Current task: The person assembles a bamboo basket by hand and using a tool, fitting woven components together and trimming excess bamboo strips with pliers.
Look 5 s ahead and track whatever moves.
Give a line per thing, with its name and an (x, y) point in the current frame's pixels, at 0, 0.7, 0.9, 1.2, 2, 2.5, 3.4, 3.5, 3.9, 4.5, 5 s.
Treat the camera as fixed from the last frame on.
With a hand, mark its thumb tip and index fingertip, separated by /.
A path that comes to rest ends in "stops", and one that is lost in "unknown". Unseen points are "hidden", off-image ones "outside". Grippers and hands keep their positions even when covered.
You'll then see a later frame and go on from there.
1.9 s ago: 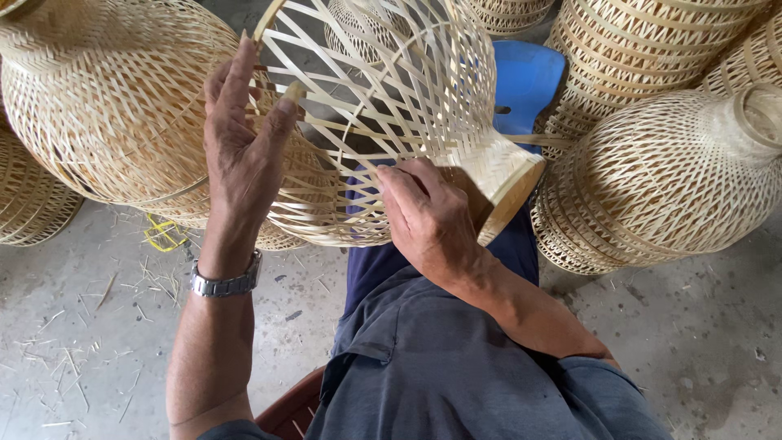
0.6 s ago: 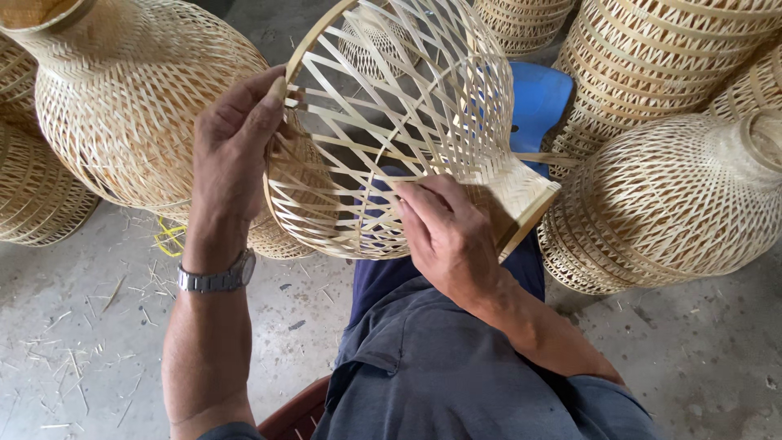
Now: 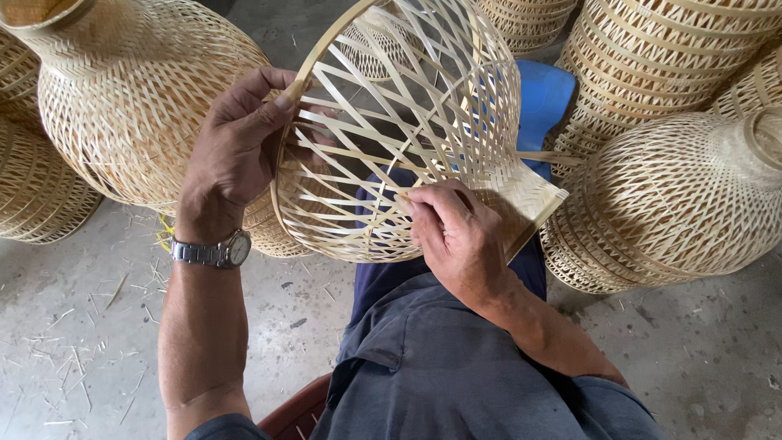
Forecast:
open-weave bamboo basket: (409, 137) (417, 140) (419, 139) (420, 139) (419, 140) (423, 139) (430, 139) (433, 139) (444, 147) (444, 150) (436, 147)
left hand: (284, 90)/(304, 85) (293, 93)/(313, 88) (293, 94)/(313, 89) (293, 95)/(313, 90) (298, 93)/(315, 91) (317, 91)/(327, 81) (326, 103)/(341, 91) (323, 103)/(344, 93) (340, 119)/(367, 101) (337, 120)/(365, 107) (329, 119)/(356, 107)
right hand: (411, 204)/(412, 197) (424, 216)/(428, 207) (422, 216)/(425, 206) (417, 215)/(420, 204) (425, 219)/(437, 216) (425, 213)/(434, 211) (386, 185)/(396, 168) (390, 174)/(401, 159) (373, 149)/(379, 125) (360, 137)/(372, 125) (353, 121)/(368, 115)

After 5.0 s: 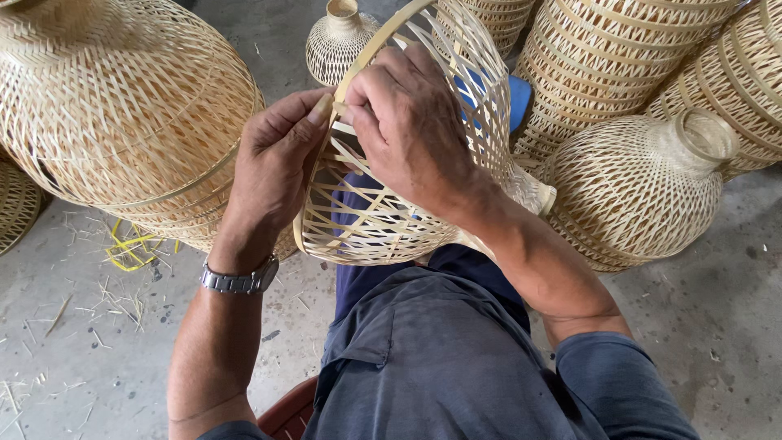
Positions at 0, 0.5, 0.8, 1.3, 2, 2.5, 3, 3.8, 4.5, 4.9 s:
left hand: (318, 108)/(343, 99) (312, 107)/(336, 96) (308, 104)/(327, 88) (313, 103)/(332, 88) stops
right hand: (342, 111)/(357, 105) (316, 98)/(339, 97) (331, 113)/(328, 95) (341, 114)/(342, 111) (345, 117)/(350, 120) (347, 119)/(348, 118) (343, 114)/(346, 112) (343, 111)/(363, 121) (343, 106)/(346, 111) (345, 104)/(344, 111)

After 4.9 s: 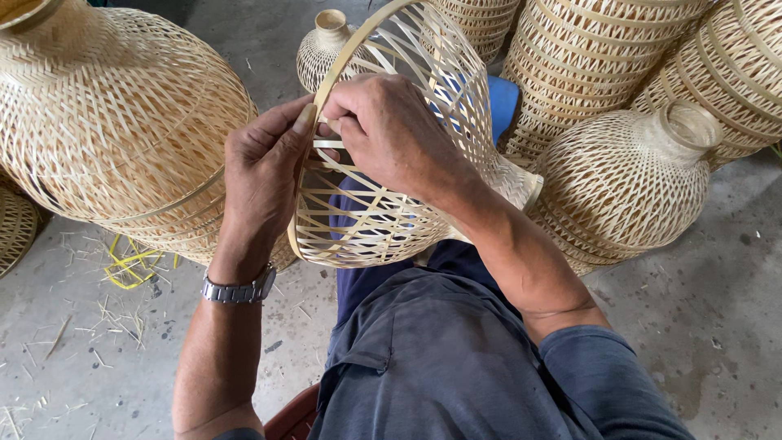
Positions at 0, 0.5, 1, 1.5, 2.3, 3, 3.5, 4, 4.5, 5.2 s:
open-weave bamboo basket: (406, 139) (407, 141) (410, 139) (413, 138) (380, 144) (369, 142) (360, 140) (358, 140) (343, 108) (331, 68)
thin bamboo strip: hidden hidden hidden hidden (434, 232) hidden hidden hidden (453, 198) (514, 209)
left hand: (305, 117)/(323, 98) (311, 118)/(322, 91) (317, 118)/(326, 91) (315, 117)/(325, 90) (285, 110)/(288, 106) (257, 101)/(263, 98) (243, 94)/(251, 92) (242, 95)/(249, 89) (192, 89)/(191, 84) (133, 86)/(142, 80)
right hand: (334, 112)/(333, 118) (342, 111)/(347, 123) (337, 109)/(343, 116) (340, 105)/(351, 96) (411, 155)/(416, 153) (401, 169)/(407, 164) (386, 188)/(392, 177) (392, 187)/(400, 176) (405, 186)/(409, 179) (396, 173)/(406, 149)

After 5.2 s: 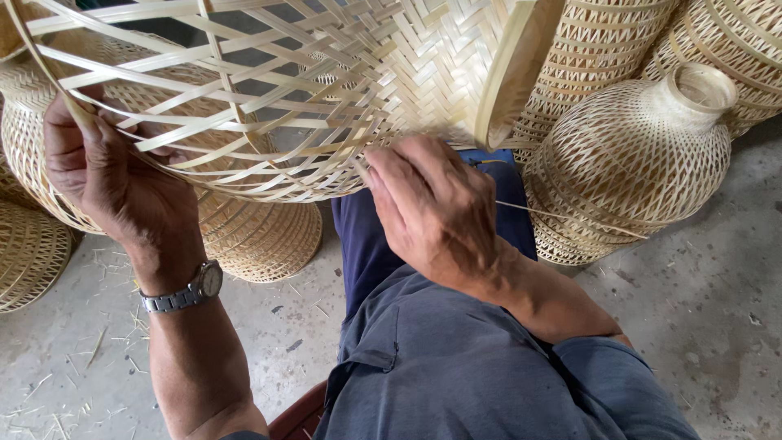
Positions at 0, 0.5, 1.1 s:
open-weave bamboo basket: (287, 73) (266, 69) (260, 66)
thin bamboo strip: (495, 202) (485, 153) (476, 150)
left hand: (95, 118)/(104, 111) (84, 117)/(88, 114) (85, 120)/(86, 119)
right hand: (366, 176)/(372, 150) (364, 131)/(368, 124) (364, 120)/(368, 117)

